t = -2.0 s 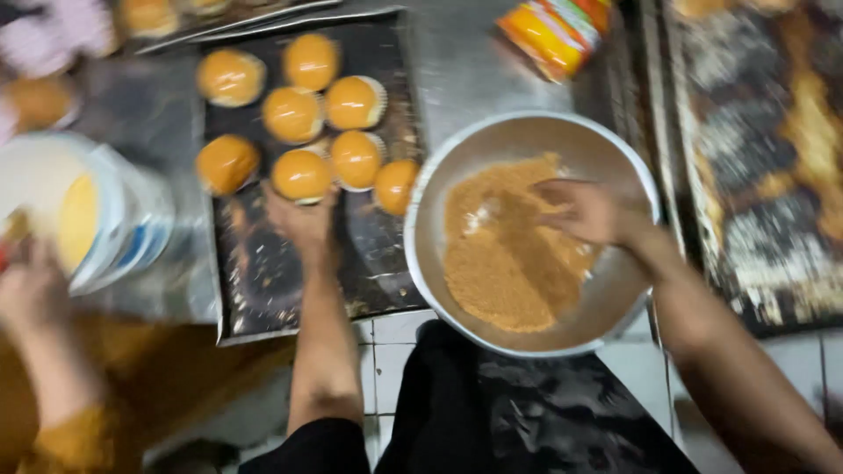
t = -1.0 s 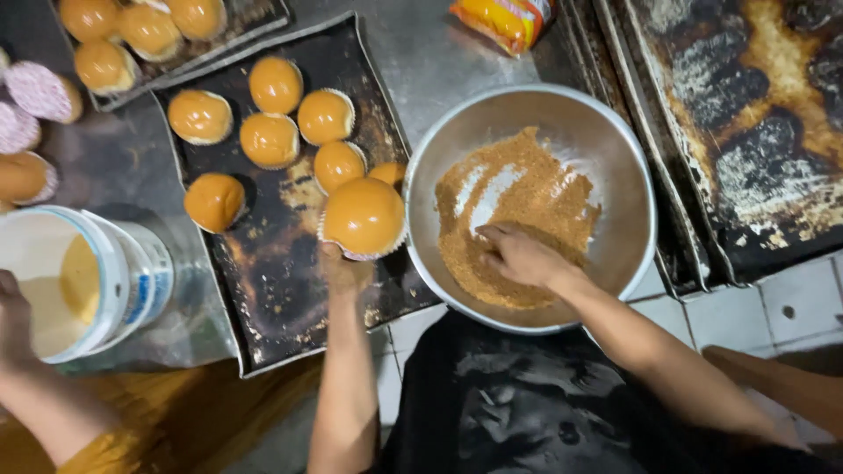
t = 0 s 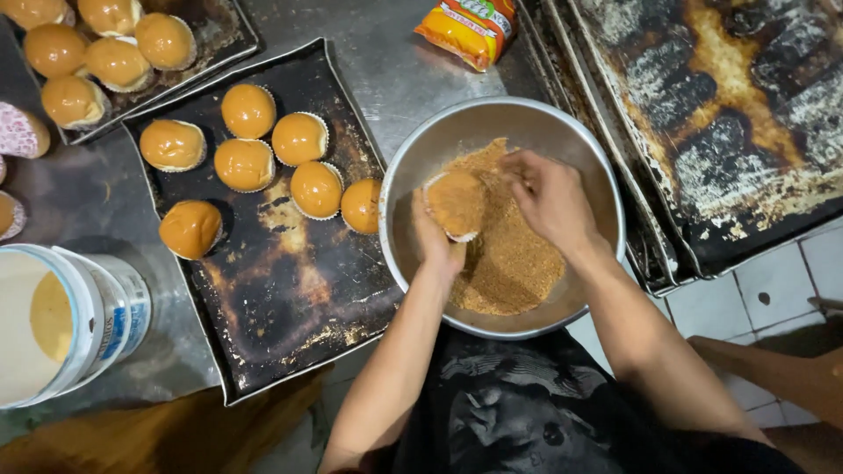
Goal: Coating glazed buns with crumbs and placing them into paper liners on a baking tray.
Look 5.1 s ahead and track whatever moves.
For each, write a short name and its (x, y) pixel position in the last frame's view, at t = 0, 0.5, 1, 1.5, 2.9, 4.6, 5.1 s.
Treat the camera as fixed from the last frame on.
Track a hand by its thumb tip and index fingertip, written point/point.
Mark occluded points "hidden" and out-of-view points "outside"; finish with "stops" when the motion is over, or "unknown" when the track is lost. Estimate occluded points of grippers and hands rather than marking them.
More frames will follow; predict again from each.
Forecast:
glazed bun in paper liner: (456, 204) (462, 197) (472, 213) (460, 204) (471, 205) hidden hidden
left hand: (417, 189)/(442, 184) (427, 182)/(454, 178) (445, 182)/(470, 186) (428, 187)/(451, 187) (446, 178)/(457, 176) (344, 270)/(314, 266) (381, 239)/(331, 209)
right hand: (510, 190)/(496, 169) (518, 250)/(514, 242) (525, 184)/(511, 165) (521, 263)/(512, 256) (540, 206)/(525, 180) unknown

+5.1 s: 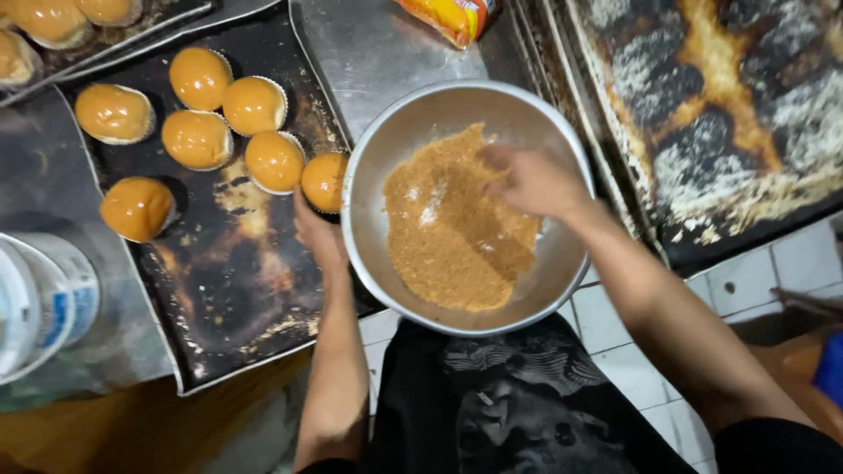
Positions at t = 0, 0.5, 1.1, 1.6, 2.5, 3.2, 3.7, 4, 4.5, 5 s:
glazed bun in paper liner: (325, 182) (263, 238) (345, 210) (395, 195) (403, 195) (403, 196) (426, 200) (413, 199) (424, 196) (447, 204)
left hand: (350, 226)/(296, 192) (252, 251)/(228, 247) (304, 197)/(330, 182) (349, 183)/(373, 175) (366, 188)/(388, 180) (360, 186)/(382, 178) (391, 179)/(410, 178) (376, 189)/(401, 179) (394, 163)/(414, 167) (415, 162)/(423, 150)
right hand: (485, 191)/(484, 168) (411, 237)/(404, 206) (428, 269)/(445, 243) (456, 230)/(449, 213) (480, 290)/(481, 293) (479, 206)/(474, 193) (461, 240)/(450, 231) (476, 185)/(468, 168) (486, 257)/(478, 240) (444, 263)/(472, 174)

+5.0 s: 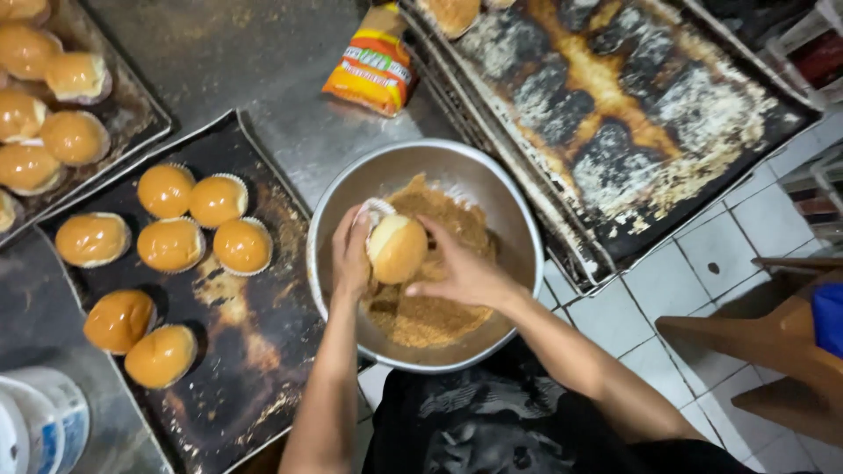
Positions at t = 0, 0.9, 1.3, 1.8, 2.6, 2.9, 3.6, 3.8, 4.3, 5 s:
glazed bun in paper liner: (395, 248) (536, 146) outside outside hidden hidden hidden hidden hidden hidden
oval glazed bun in paper liner: (161, 355) (161, 355) (161, 355) (161, 355) (161, 355) (156, 347) (271, 297) (331, 283) (362, 261) (396, 252)
left hand: (364, 218)/(372, 207) (462, 186)/(467, 164) (435, 238)/(405, 232) (424, 267)/(389, 266) (206, 339)/(135, 395) (184, 325)/(114, 383) (304, 330)/(181, 311) (338, 320)/(256, 265) (319, 280)/(336, 251) (366, 237)/(379, 232)
right hand: (407, 300)/(416, 217) (552, 185)/(533, 103) outside outside (501, 169)/(483, 134) (431, 234)/(400, 205) (360, 322)/(351, 291) (394, 248)/(390, 237) (419, 343)/(410, 318) (392, 231)/(374, 218)

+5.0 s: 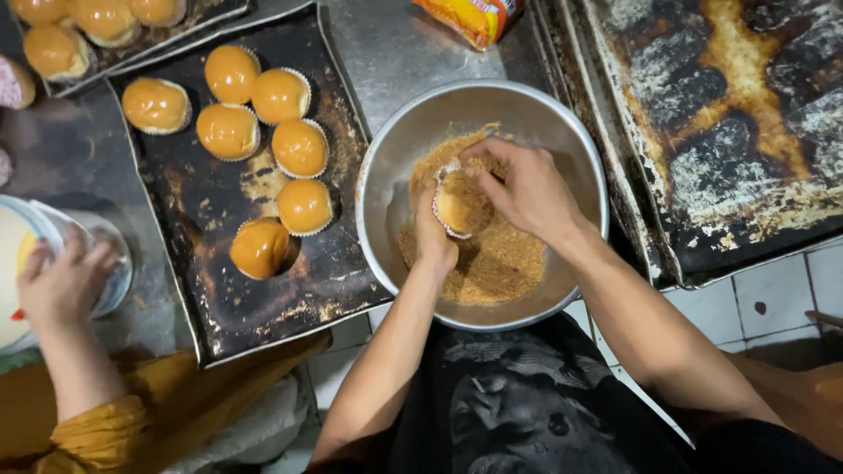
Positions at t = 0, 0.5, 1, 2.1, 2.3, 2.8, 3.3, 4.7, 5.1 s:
oval glazed bun in paper liner: (460, 203) (437, 193) (463, 208) (467, 195) (446, 194) (440, 190) (475, 179) outside outside
left hand: (435, 179)/(448, 177) (398, 187)/(423, 177) (442, 173)/(464, 174) (434, 174)/(453, 169) (414, 178)/(439, 170) (403, 177)/(428, 175) (455, 176)/(451, 144) (466, 199)/(450, 178) (316, 260)/(239, 276)
right hand: (475, 180)/(460, 162) (477, 302)/(484, 270) (495, 183)/(485, 171) (488, 183)/(476, 165) (478, 183)/(467, 167) (503, 290)/(502, 270) (521, 221)/(523, 176) (638, 14)/outside (598, 58)/(569, 40)

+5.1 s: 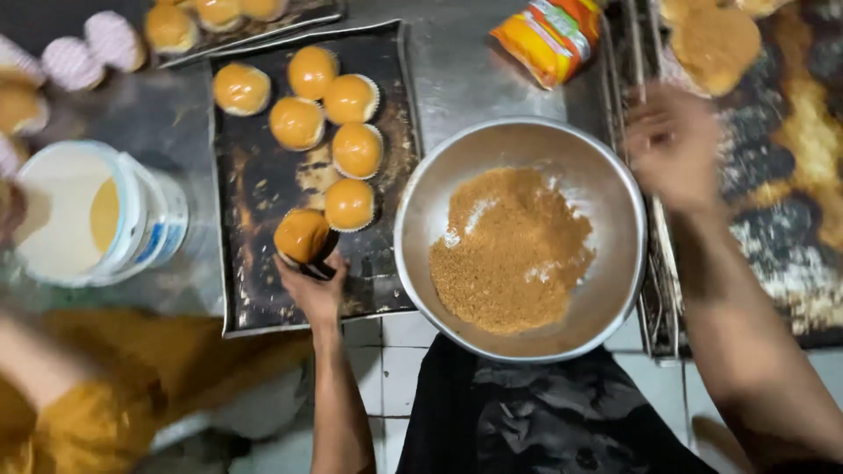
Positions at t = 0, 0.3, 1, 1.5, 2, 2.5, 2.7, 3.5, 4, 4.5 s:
darker dented glazed bun: (302, 236) (300, 232) (292, 224) (353, 201) (460, 208) (492, 220) (481, 215) (498, 232) (467, 214) (480, 218)
left hand: (344, 257)/(272, 257) (338, 243)/(266, 240) (320, 243)/(249, 227) (316, 217)/(335, 175) (429, 189)/(444, 185) (470, 207)/(466, 201) (448, 196)/(470, 192) (477, 204)/(503, 208) (436, 206)/(463, 196) (455, 209)/(482, 207)
right hand: (649, 122)/(624, 100) (470, 219)/(477, 211) (475, 273)/(481, 268) (518, 255)/(531, 230) (524, 268)/(526, 245) (518, 209)/(503, 189) (503, 236)/(499, 215) (535, 206)/(521, 184) (482, 324)/(466, 308) (509, 244)/(495, 234)

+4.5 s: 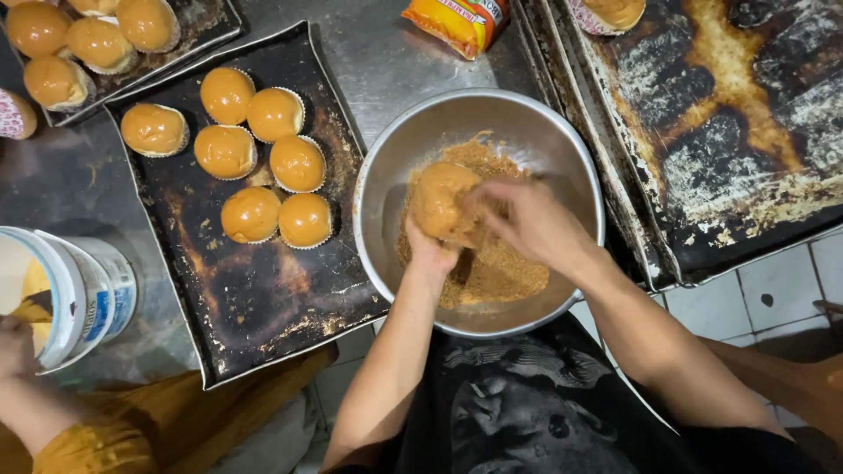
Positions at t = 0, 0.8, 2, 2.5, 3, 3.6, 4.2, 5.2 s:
darker dented glazed bun: (445, 201) (426, 197) (424, 199) (467, 186) (535, 182) outside outside outside
glazed bun in paper liner: (252, 215) (252, 215) (252, 215) (252, 215) (252, 215) (252, 215) (252, 215) (259, 259)
left hand: (417, 198)/(444, 190) (391, 196)/(418, 187) (385, 199)/(409, 191) (440, 162)/(450, 151) (493, 167)/(506, 162) (489, 197)/(454, 187) (287, 250)/(238, 256) (285, 285)/(204, 264)
right hand: (480, 220)/(463, 213) (485, 312)/(478, 290) (504, 294)/(513, 294) (531, 216)/(526, 140) (574, 231)/(570, 104) outside (634, 71)/outside (413, 254)/(393, 217)

